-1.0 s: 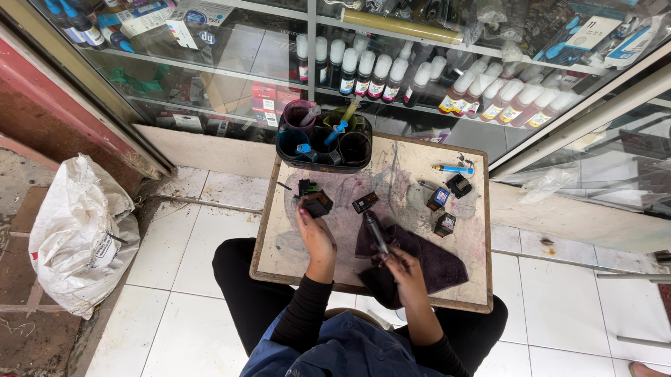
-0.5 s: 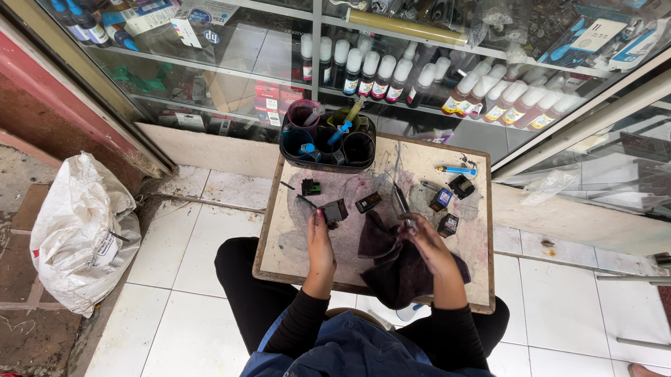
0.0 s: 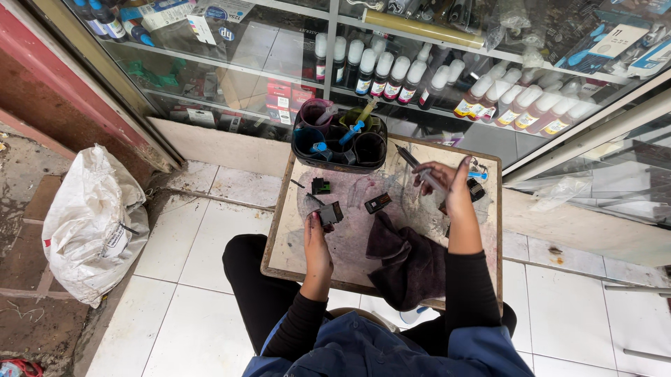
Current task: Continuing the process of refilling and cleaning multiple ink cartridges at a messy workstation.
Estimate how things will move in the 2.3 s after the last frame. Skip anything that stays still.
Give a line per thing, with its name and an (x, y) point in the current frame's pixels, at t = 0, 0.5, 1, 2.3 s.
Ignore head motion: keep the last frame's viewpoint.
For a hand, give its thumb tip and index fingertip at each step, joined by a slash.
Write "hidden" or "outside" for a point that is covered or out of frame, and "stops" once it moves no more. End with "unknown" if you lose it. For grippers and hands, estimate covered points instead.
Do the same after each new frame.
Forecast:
syringe with black ink: (423, 172) (403, 151) (400, 147) (398, 146)
right hand: (472, 157)/(414, 168) (428, 113)/(398, 148) (421, 105)/(396, 140) (410, 106)/(400, 139)

